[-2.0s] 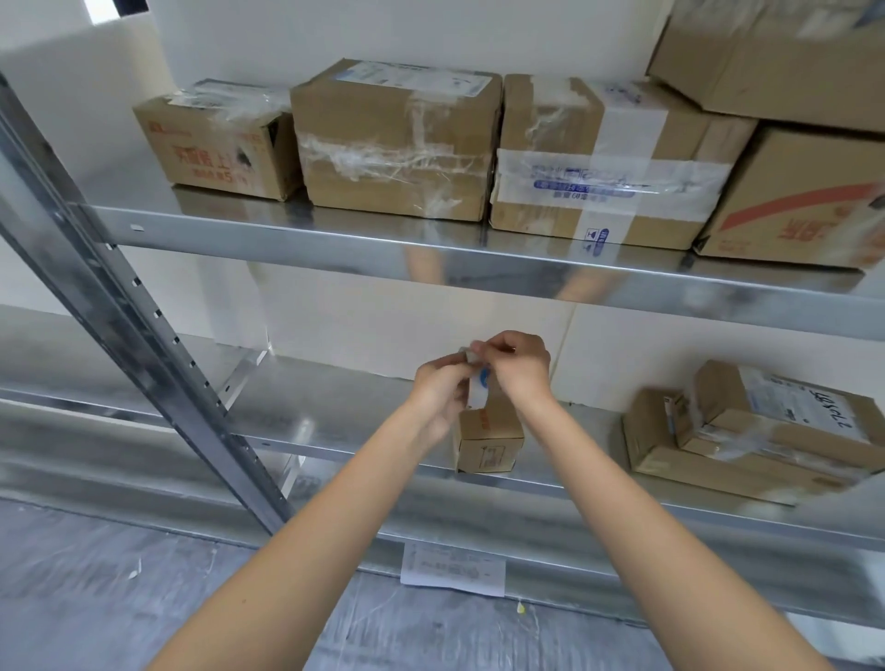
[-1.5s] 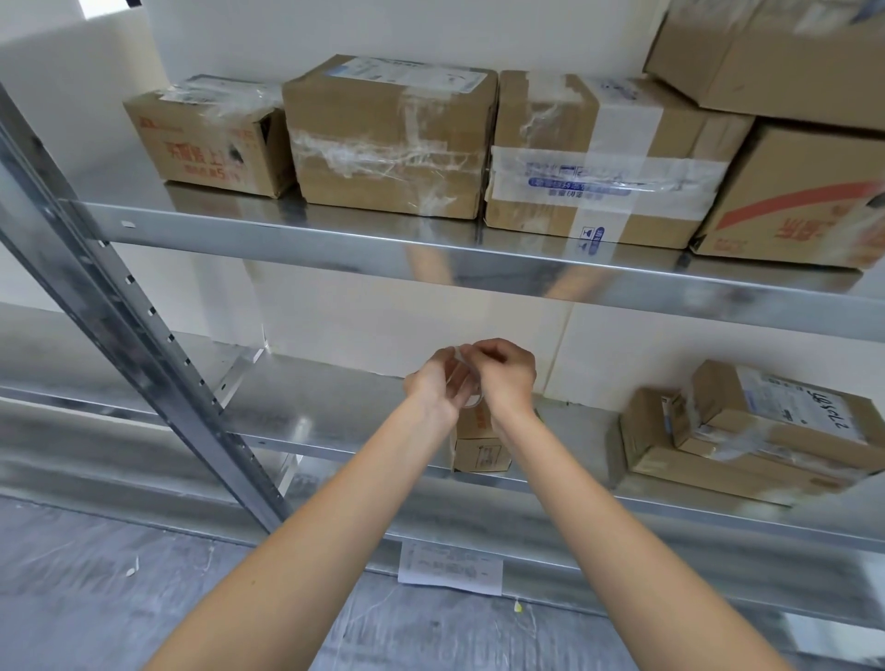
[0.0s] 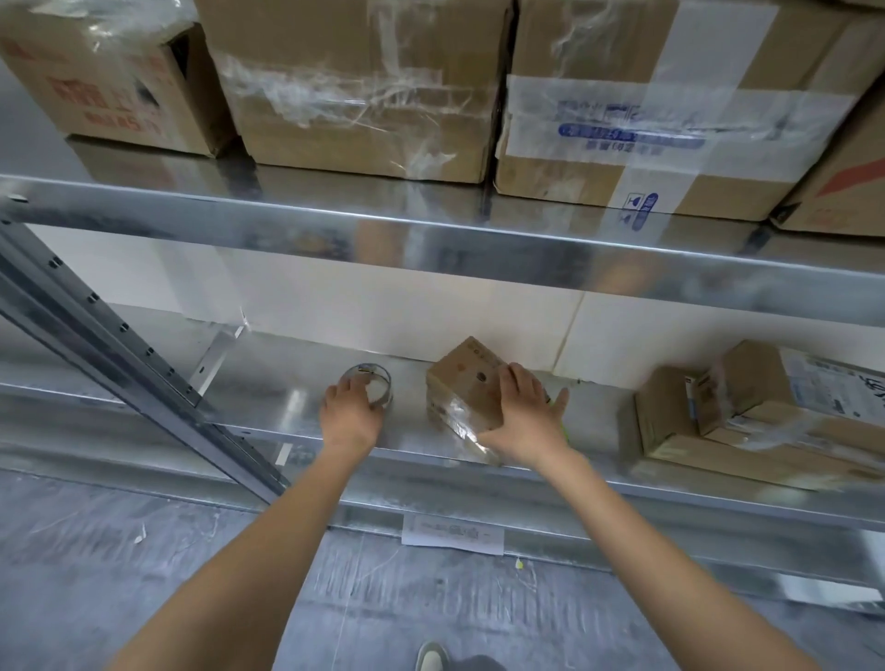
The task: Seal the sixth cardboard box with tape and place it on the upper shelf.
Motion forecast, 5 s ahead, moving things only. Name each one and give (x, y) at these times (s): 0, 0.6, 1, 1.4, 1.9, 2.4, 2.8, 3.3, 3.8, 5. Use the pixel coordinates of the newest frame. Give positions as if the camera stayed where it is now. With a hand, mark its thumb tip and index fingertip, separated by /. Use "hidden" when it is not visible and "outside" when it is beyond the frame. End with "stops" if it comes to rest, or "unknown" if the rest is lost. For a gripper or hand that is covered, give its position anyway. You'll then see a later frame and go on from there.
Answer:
small cardboard box with red print: (470, 393) (494, 399) (490, 404) (492, 400) (497, 402) (477, 414) (489, 410) (484, 411) (487, 405) (482, 403)
left hand: (373, 403)/(369, 385) (454, 377)/(449, 348) (453, 377)/(450, 347) (455, 378)/(452, 346) (450, 354)/(441, 340) (450, 367)/(453, 374) (439, 374)/(440, 374) (441, 371)/(445, 374) (443, 357)/(446, 378) (441, 358)/(456, 372)
right hand: (476, 427)/(506, 361) (454, 425)/(476, 340) (466, 404)/(479, 353) (481, 472)/(476, 402) (517, 374)/(559, 363) (478, 362)/(491, 330) (456, 414)/(465, 378) (485, 440)/(511, 391) (500, 362)/(525, 387) (490, 434)/(509, 382)

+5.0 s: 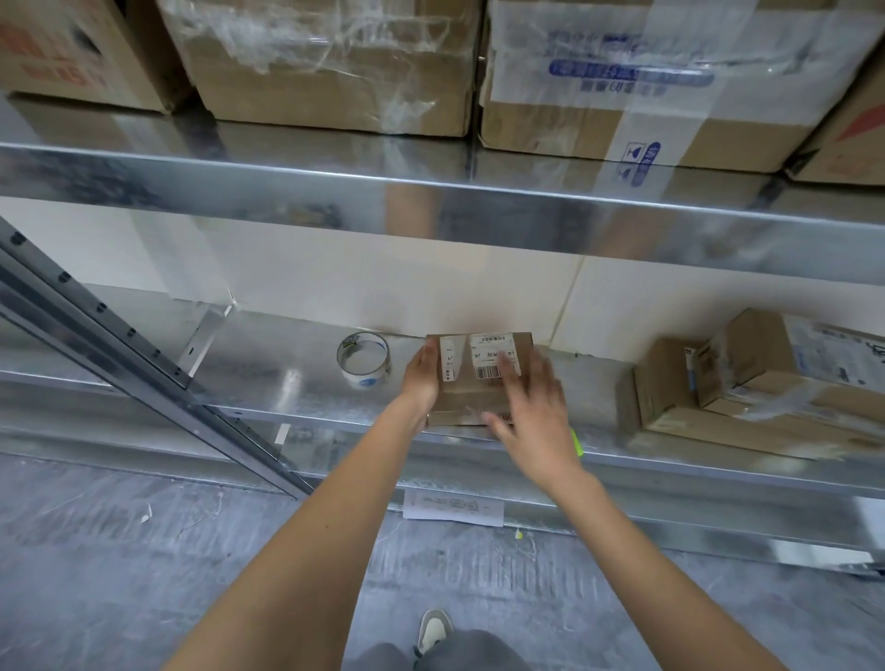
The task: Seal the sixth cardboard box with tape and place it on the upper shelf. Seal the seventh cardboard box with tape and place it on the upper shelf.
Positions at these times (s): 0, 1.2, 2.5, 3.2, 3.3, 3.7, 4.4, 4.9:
small cardboard box with red print: (477, 379) (481, 374) (469, 380) (447, 411) (463, 381) outside outside outside
left hand: (434, 334)/(451, 348) (432, 347)/(440, 345) (397, 354)/(413, 357) (284, 360)/(367, 375) (253, 319)/(367, 344) unknown
right hand: (485, 410)/(505, 356) (454, 353)/(466, 321) (527, 373)/(516, 374) (518, 448)/(531, 439) (525, 449)/(561, 416) unknown

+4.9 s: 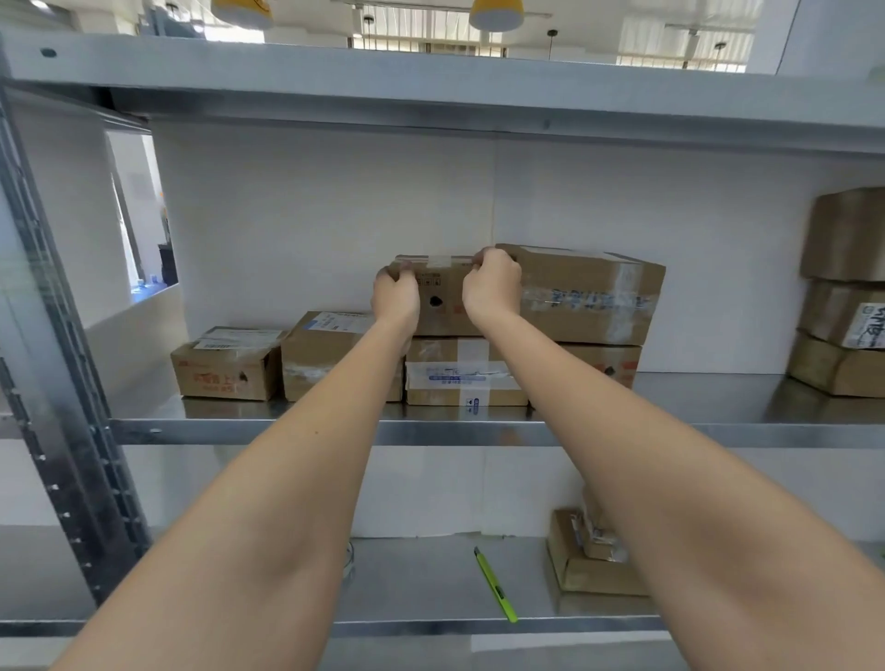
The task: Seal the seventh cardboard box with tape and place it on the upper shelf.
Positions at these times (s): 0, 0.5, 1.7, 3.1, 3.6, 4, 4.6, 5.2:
cardboard box with handwritten label and black logo: (597, 526) (597, 526) (644, 519) (414, 552) (411, 541) (412, 569) (411, 544) (415, 559)
left hand: (402, 260)/(401, 269) (392, 281)/(382, 261) (584, 492)/(574, 504) (358, 547)/(357, 550) (349, 521)/(358, 533) (363, 561)/(368, 549) (360, 529)/(364, 534) (352, 535)/(365, 542)
right hand: (489, 271)/(475, 267) (471, 296)/(463, 263) (721, 514)/(719, 526) (456, 541)/(461, 554) (462, 491)/(466, 529) (456, 552)/(462, 565) (455, 518)/(463, 534) (461, 536)/(467, 549)

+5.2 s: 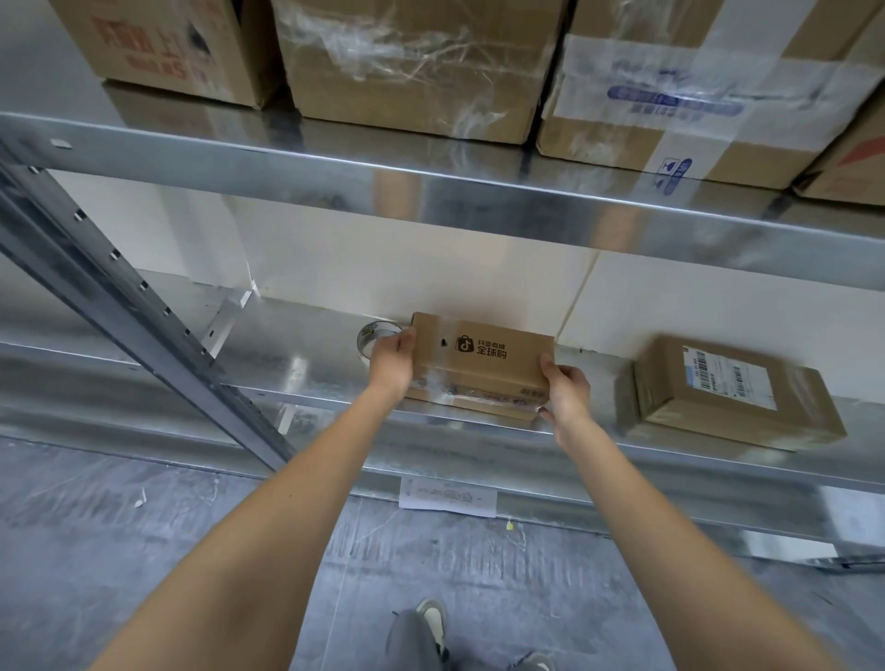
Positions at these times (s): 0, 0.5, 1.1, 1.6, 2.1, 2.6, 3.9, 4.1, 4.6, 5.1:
roll of clear tape: (378, 340) (364, 363) (429, 354) (445, 368) (444, 373) (443, 415) (432, 400) stops
left hand: (407, 329)/(423, 339) (361, 384)/(366, 374) (434, 351)/(438, 366) (445, 387)/(446, 411) (450, 375)/(449, 409) (439, 379)/(446, 424) (441, 379)/(426, 337) (447, 384)/(426, 338) (450, 384)/(428, 339) (462, 390)/(428, 340)
right hand: (545, 354)/(546, 366) (543, 355)/(547, 365) (423, 333)/(420, 320) (444, 330)/(452, 343) (464, 313)/(463, 309) (456, 292)/(456, 286) (447, 331)/(446, 329) (450, 331)/(443, 330) (465, 318)/(466, 323) (455, 360)/(442, 323)

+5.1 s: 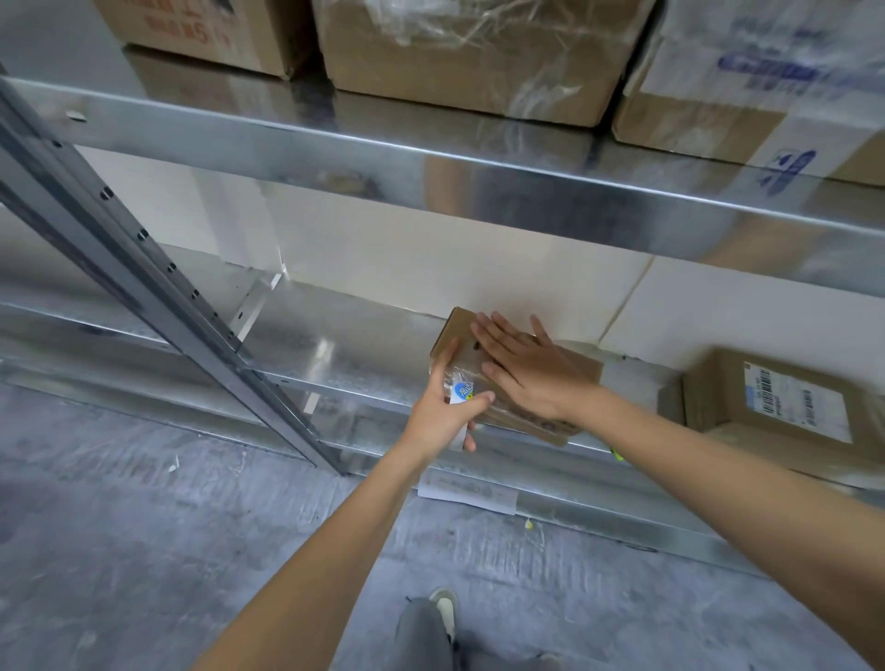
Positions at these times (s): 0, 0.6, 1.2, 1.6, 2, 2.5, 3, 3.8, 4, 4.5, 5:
roll of clear tape: (459, 405) (453, 404) (463, 332) (490, 315) (442, 340) (425, 379) (427, 384) (425, 382) (426, 384) (480, 306) (467, 313)
cardboard box with handwritten label and black logo: (514, 376) (516, 380) (494, 407) (506, 402) (498, 389) (495, 387) (491, 384) (501, 375) (488, 377) (503, 390) (503, 383)
left hand: (494, 396)/(460, 340) (496, 406)/(465, 338) (466, 339)/(458, 325) (491, 323)/(477, 326) (408, 375)/(414, 339) (397, 379)/(431, 326) (402, 381)/(431, 328) (415, 385)/(425, 326) (421, 393)/(397, 333) (481, 313)/(473, 321) (472, 307)/(467, 277)
right hand: (487, 363)/(476, 322) (497, 406)/(464, 372) (493, 386)/(502, 356) (448, 404)/(515, 333) (455, 397)/(516, 333) (446, 399)/(517, 327) (451, 384)/(490, 313) (462, 398)/(442, 345) (471, 410)/(524, 340) (499, 362)/(523, 351) (463, 372)/(521, 317)

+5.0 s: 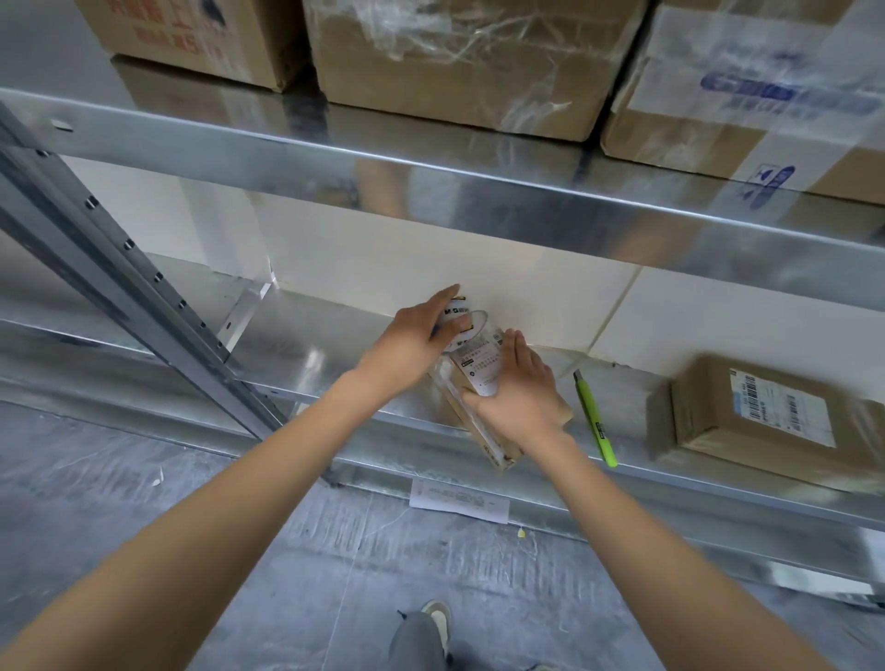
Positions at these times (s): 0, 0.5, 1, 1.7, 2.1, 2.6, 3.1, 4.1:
roll of clear tape: (459, 322) (427, 368) (429, 373) (428, 375) (469, 321) (483, 312) (437, 361) (421, 392)
cardboard box with handwritten label and black logo: (495, 392) (481, 376) (497, 374) (492, 379) (491, 401) (491, 397) (486, 389) (472, 381)
left hand: (465, 316)/(459, 286) (424, 351)/(435, 329) (428, 350)/(437, 330) (437, 351)/(444, 330) (465, 307)/(469, 325) (483, 289)/(478, 323) (454, 327)/(444, 313) (429, 385)/(438, 342)
right hand: (456, 381)/(513, 326) (450, 386)/(514, 321) (453, 367)/(463, 327) (475, 403)/(516, 335) (491, 377)/(505, 368) (448, 396)/(497, 329) (446, 395)/(493, 332) (447, 398)/(479, 314)

